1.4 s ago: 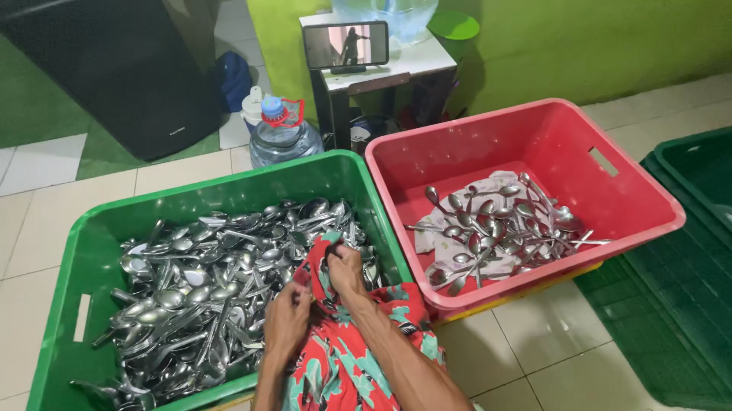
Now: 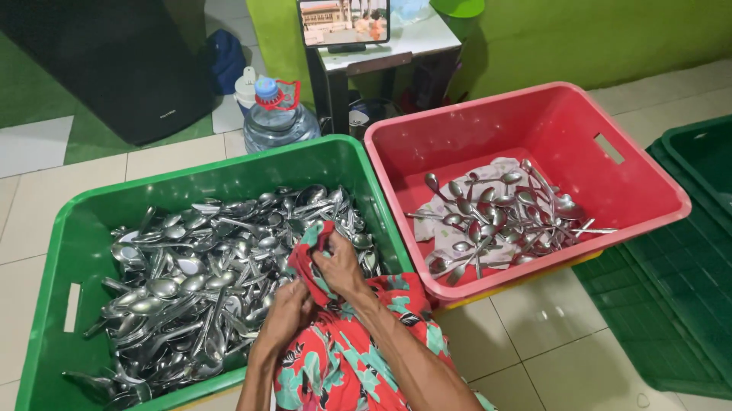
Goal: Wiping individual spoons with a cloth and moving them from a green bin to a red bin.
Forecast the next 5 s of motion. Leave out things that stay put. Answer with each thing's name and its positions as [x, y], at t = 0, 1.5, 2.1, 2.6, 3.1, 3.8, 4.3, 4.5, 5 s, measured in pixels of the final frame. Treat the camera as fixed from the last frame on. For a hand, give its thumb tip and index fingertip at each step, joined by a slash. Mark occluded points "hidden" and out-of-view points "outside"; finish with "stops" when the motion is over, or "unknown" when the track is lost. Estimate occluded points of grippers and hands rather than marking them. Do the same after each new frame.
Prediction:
red floral cloth: [341, 331] [342, 316] [340, 317] [337, 320] [336, 322] [334, 332] [333, 329] stops
small steel spoon: hidden hidden hidden hidden hidden [283, 256] [265, 270] [287, 272] [282, 263]
left hand: [304, 278]/[306, 301] [311, 283]/[314, 276] [306, 284]/[300, 287] [308, 282]/[299, 294] [302, 282]/[301, 276] [278, 253]/[285, 247] [260, 261]/[267, 270] [280, 269]/[288, 281] [272, 268]/[281, 272]
right hand: [313, 254]/[314, 248] [324, 247]/[316, 255] [323, 249]/[317, 259] [329, 248]/[321, 259] [326, 249]/[318, 261] [301, 274]/[296, 285] [317, 255]/[311, 260] [330, 239]/[322, 231] [322, 245]/[317, 231]

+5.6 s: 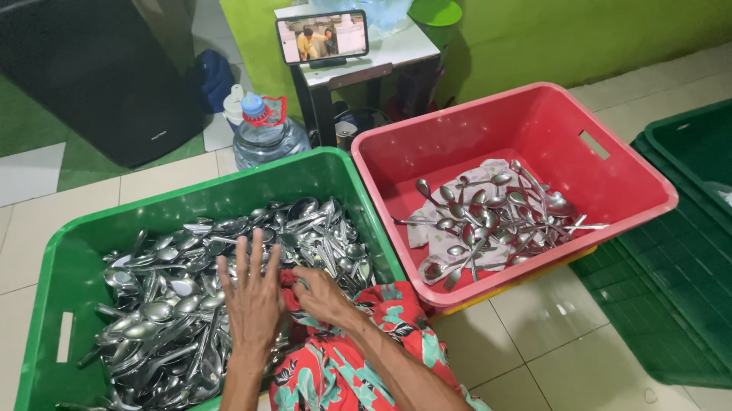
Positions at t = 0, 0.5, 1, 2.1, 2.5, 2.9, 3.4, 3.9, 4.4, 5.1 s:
red floral cloth: [332, 354] [332, 342] [335, 341] [338, 366] [339, 368] [342, 362] [343, 355] [338, 360] [334, 359] [342, 335]
small steel spoon: [282, 278] [287, 278] [282, 250] [310, 226] hidden hidden hidden hidden hidden hidden
large round steel ladle: hidden hidden hidden hidden hidden hidden hidden hidden [265, 281] [271, 243]
left hand: [275, 284]/[275, 245] [278, 287]/[285, 292] [285, 273]/[293, 271] [233, 229]/[257, 218] [226, 271]/[230, 271] [250, 283]/[240, 287] [261, 278]/[252, 280] [226, 264]/[219, 266] [250, 323]/[246, 322] [267, 286]/[276, 289]
right hand: [301, 287]/[289, 277] [309, 250]/[304, 266] [315, 246]/[301, 266] [280, 328]/[290, 330] [285, 323]/[296, 321] [281, 325]/[294, 324] [279, 322]/[290, 320] [282, 323]/[296, 319] [278, 313]/[289, 318] [345, 232]/[346, 231]

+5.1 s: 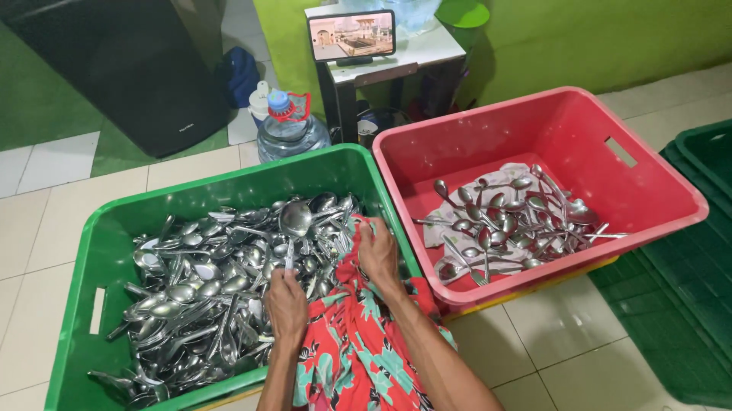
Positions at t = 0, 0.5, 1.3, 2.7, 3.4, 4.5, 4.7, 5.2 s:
red floral cloth: [357, 325] [357, 327] [356, 329] [359, 321] [362, 341] [364, 335] [357, 318] [352, 309]
large round steel ladle: [293, 232] [311, 232] [324, 251] [319, 236] [328, 241] [286, 235] [274, 237] [258, 231]
left hand: [287, 273]/[295, 277] [298, 270]/[305, 273] [310, 277]/[315, 282] [298, 276]/[313, 270] [314, 282]/[320, 280] [286, 276]/[289, 274] [274, 276]/[276, 270] [271, 283]/[273, 278]
right hand: [365, 226]/[366, 225] [345, 234]/[341, 223] [340, 238]/[339, 231] [376, 219]/[375, 206] [331, 241]/[320, 233] [354, 241]/[350, 237] [366, 235]/[353, 237] [362, 249]/[366, 266]

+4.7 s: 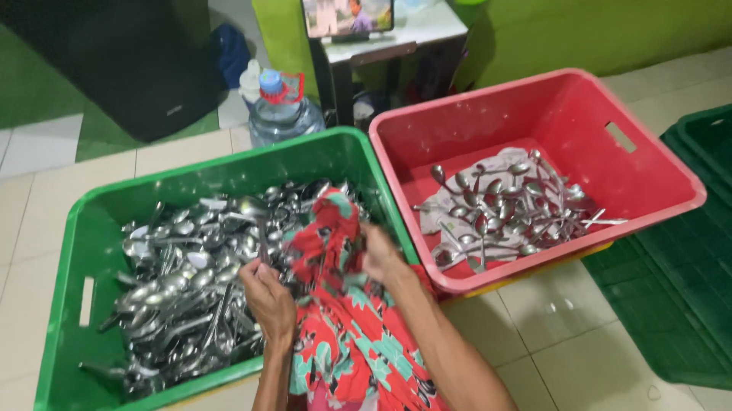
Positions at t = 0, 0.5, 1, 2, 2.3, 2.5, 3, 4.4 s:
red floral cloth: [349, 308] [344, 299] [348, 307] [335, 324] [331, 326] [332, 330] [335, 330] [343, 313]
large round steel ladle: [261, 228] [244, 223] [345, 201] [278, 224] [244, 226] [225, 223] [200, 203] [309, 222]
left hand: [263, 268]/[264, 262] [260, 275]/[262, 270] [325, 276]/[291, 252] [260, 200]/[289, 218] [205, 185]/[238, 207] [181, 178]/[218, 197] [217, 226]/[238, 224] [310, 266]/[310, 263]
right hand: [356, 224]/[343, 227] [353, 238]/[357, 255] [334, 234]/[327, 240] [312, 259]/[292, 254] [289, 291]/[282, 285] [292, 300]/[289, 279] [306, 273]/[302, 278] [326, 247]/[319, 252]

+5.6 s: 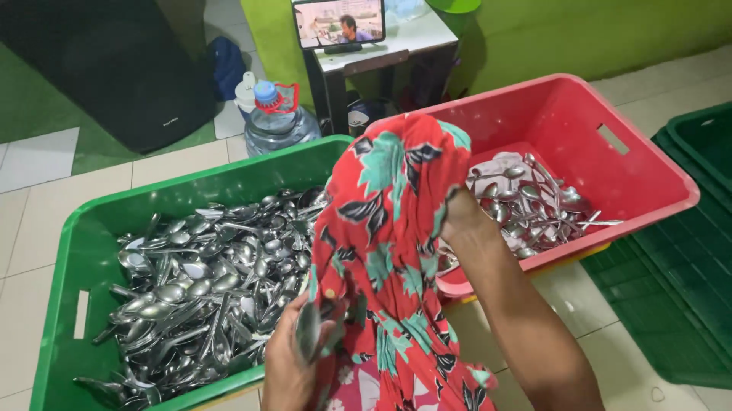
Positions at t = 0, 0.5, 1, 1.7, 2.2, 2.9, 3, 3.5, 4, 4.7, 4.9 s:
red floral cloth: [383, 245] [427, 344] [304, 253] [309, 281] [328, 273] [325, 267] [312, 295] [338, 294] [325, 315] [319, 323] [336, 300]
large round steel ladle: [309, 329] [243, 235] [107, 39] [227, 224] [217, 234] [243, 204] [270, 206] [328, 187] [283, 215] [168, 188] [241, 209]
right hand: [411, 163]/[384, 141] [489, 201]/[448, 224] [326, 260]/[297, 247] [324, 223]/[316, 237] [317, 229]/[308, 238] [309, 238]/[295, 241] [308, 239]/[294, 242] [342, 232]/[340, 211] [311, 247]/[300, 249] [275, 276]/[266, 273] [318, 240]/[312, 237]

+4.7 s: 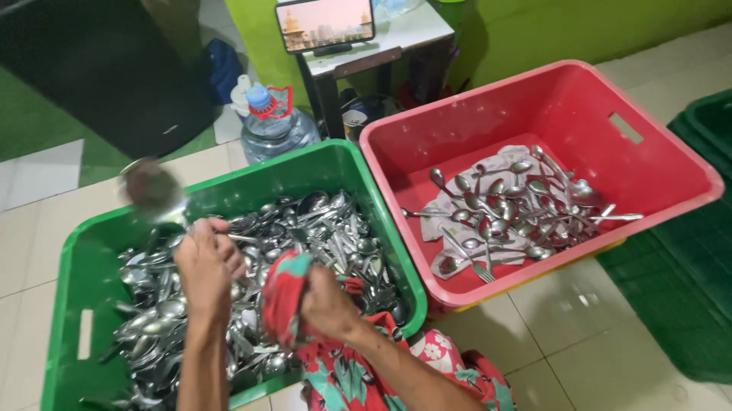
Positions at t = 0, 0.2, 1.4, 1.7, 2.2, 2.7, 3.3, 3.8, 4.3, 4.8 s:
red floral cloth: [326, 342] [344, 318] [343, 318] [350, 322] [345, 326] [340, 311] [340, 335] [325, 330] [321, 311] [321, 326]
large round steel ladle: [169, 208] [245, 224] [314, 283] [269, 265] [304, 265] [308, 283] [284, 255] [240, 283] [227, 320] [213, 317]
left hand: [201, 219]/[224, 227] [237, 254]/[251, 250] [304, 322]/[307, 313] [259, 307]/[273, 299] [305, 317]/[326, 326] [295, 332]/[308, 354] [295, 309]/[306, 301] [185, 275]/[241, 249] [179, 288]/[232, 279] [157, 292]/[195, 287]
right hand: [280, 295]/[271, 292] [324, 255]/[318, 252] [327, 246]/[326, 253] [351, 232]/[346, 227] [335, 252]/[340, 267] [316, 258]/[314, 257] [294, 288]/[284, 275] [280, 343]/[259, 331] [256, 334]/[255, 311] [263, 368]/[256, 357]

